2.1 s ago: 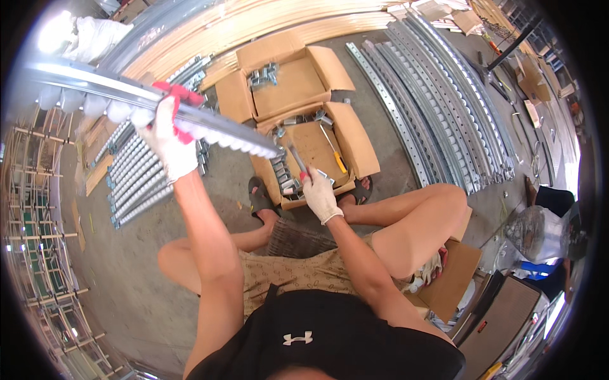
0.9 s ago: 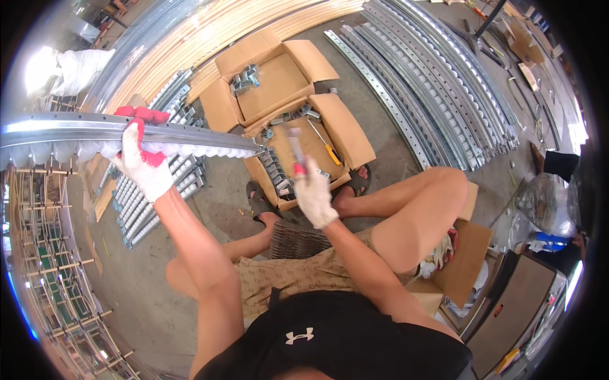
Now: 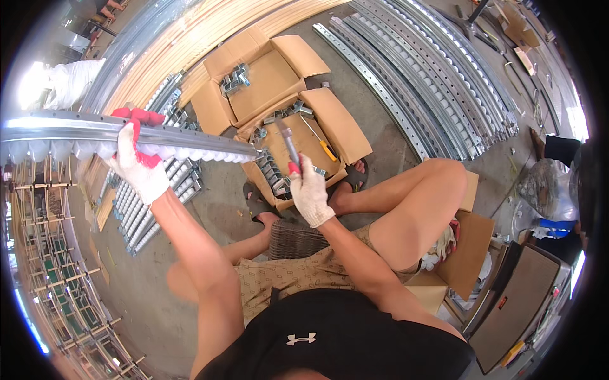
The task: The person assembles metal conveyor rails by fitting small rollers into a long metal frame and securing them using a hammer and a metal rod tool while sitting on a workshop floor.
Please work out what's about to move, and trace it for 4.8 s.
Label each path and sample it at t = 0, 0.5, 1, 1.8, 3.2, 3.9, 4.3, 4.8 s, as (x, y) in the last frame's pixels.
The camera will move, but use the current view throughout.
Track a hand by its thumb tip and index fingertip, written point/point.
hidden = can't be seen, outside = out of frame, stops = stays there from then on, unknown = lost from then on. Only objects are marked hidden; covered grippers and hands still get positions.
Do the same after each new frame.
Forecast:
metal roller rail: (119, 138) (125, 137) (113, 155) (228, 231) (231, 217) (216, 224) (228, 217) (230, 214)
metal-handled hammer: (292, 152) (288, 157) (317, 161) (300, 153) (300, 153) (300, 153) (301, 150) (301, 148)
metal end bracket: hidden hidden (201, 163) (177, 149) (218, 79) (257, 189) (265, 172) (276, 159)
left hand: (130, 122)/(122, 109) (140, 123)/(133, 107) (96, 143)/(97, 136) (227, 222)/(233, 220) (291, 186)/(278, 167) (286, 178)/(282, 165) (281, 188)/(268, 165) (287, 181)/(277, 162)
right hand: (290, 175)/(292, 164) (289, 174)/(294, 170) (319, 169)/(324, 162) (213, 164)/(211, 157) (263, 98)/(264, 96) (297, 162)/(297, 163) (305, 147)/(311, 154) (285, 152)/(300, 155)

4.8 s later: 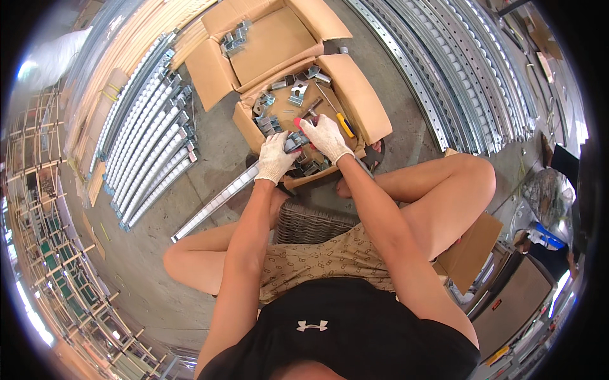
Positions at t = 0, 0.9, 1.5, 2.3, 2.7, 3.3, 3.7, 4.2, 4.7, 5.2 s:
metal roller rail: (233, 189) (246, 188) (247, 183) (233, 174) (233, 171) (235, 168) (234, 166) (234, 171) (122, 155) (218, 151)
metal-handled hammer: (318, 121) (316, 119) (312, 127) (325, 122) (304, 137) (301, 145) (329, 118) (320, 125) (333, 140) (333, 140)
metal end bracket: (297, 140) (282, 140) (265, 164) (258, 137) (248, 142) (243, 152) (231, 157) (228, 172) (131, 206) (84, 226)
metal end bracket: hidden hidden hidden hidden hidden hidden hidden hidden (269, 125) (318, 168)
left hand: (297, 154)/(287, 133) (303, 157)/(290, 133) (302, 163)/(286, 133) (251, 169)/(237, 155) (249, 169)/(233, 158) (247, 165)/(236, 154) (248, 166)/(236, 153) (253, 166)/(242, 151) (16, 230)/(17, 226) (159, 175)/(164, 174)
right hand: (298, 123)/(313, 126) (304, 124)/(314, 124) (314, 121)/(314, 115) (333, 130)/(341, 127) (324, 143)/(318, 146) (328, 142)/(335, 143) (333, 141)/(336, 140) (332, 138)/(342, 137) (263, 144)/(267, 128) (308, 160)/(318, 165)

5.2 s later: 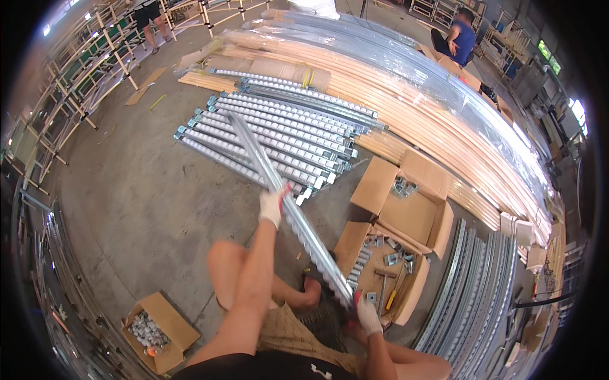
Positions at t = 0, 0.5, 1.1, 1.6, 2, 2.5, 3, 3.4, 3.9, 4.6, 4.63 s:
metal roller rail: (288, 207) (301, 132) (291, 93) stops
metal end bracket: (234, 118) (232, 86) hidden hidden hidden hidden hidden hidden hidden hidden hidden
metal end bracket: (353, 304) (370, 170) hidden hidden hidden hidden hidden hidden hidden hidden hidden
metal roller rail: (447, 290) (447, 290) (447, 290) (439, 284) (449, 286) (396, 262) (311, 229) (321, 172) (379, 186) (297, 259) (295, 258)
left hand: (282, 182)/(278, 182) (294, 127)/(293, 128) (359, 265)/(362, 248) (350, 267)/(355, 249) (352, 266)/(357, 247) (380, 234)/(386, 235) (308, 217)/(311, 216) (347, 201)/(342, 187) (369, 226)/(366, 209) (270, 253)/(281, 244) (267, 253)/(279, 246)
right hand: (357, 296)/(352, 302) (381, 185)/(382, 184) (398, 256)/(394, 257) (423, 311)/(431, 316) (445, 309)/(437, 316) (417, 274)/(409, 283) (355, 269)/(366, 248) (371, 262)/(379, 248) (461, 254)/(475, 228) (366, 286)/(362, 283) (363, 287)/(358, 284)

